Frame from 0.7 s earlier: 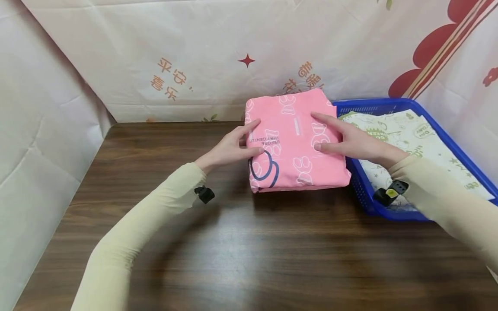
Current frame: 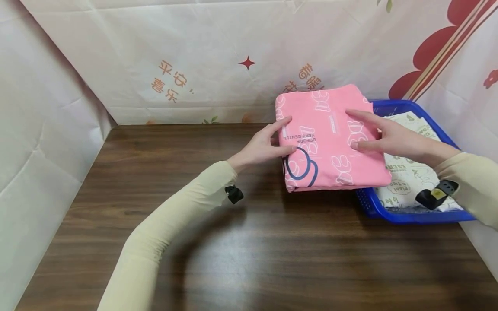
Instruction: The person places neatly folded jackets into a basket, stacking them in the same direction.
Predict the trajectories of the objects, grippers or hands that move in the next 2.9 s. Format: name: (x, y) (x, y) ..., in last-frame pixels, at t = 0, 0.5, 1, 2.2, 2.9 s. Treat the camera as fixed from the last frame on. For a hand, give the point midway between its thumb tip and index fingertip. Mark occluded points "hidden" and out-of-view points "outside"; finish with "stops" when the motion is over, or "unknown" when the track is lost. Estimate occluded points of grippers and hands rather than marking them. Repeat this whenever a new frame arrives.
folded pink patterned jacket: (330, 138) (356, 138) (382, 136) (405, 149) (407, 150)
left hand: (301, 132) (325, 135) (351, 133) (386, 146) (377, 141)
right hand: (359, 127) (383, 127) (407, 124) (425, 134) unknown

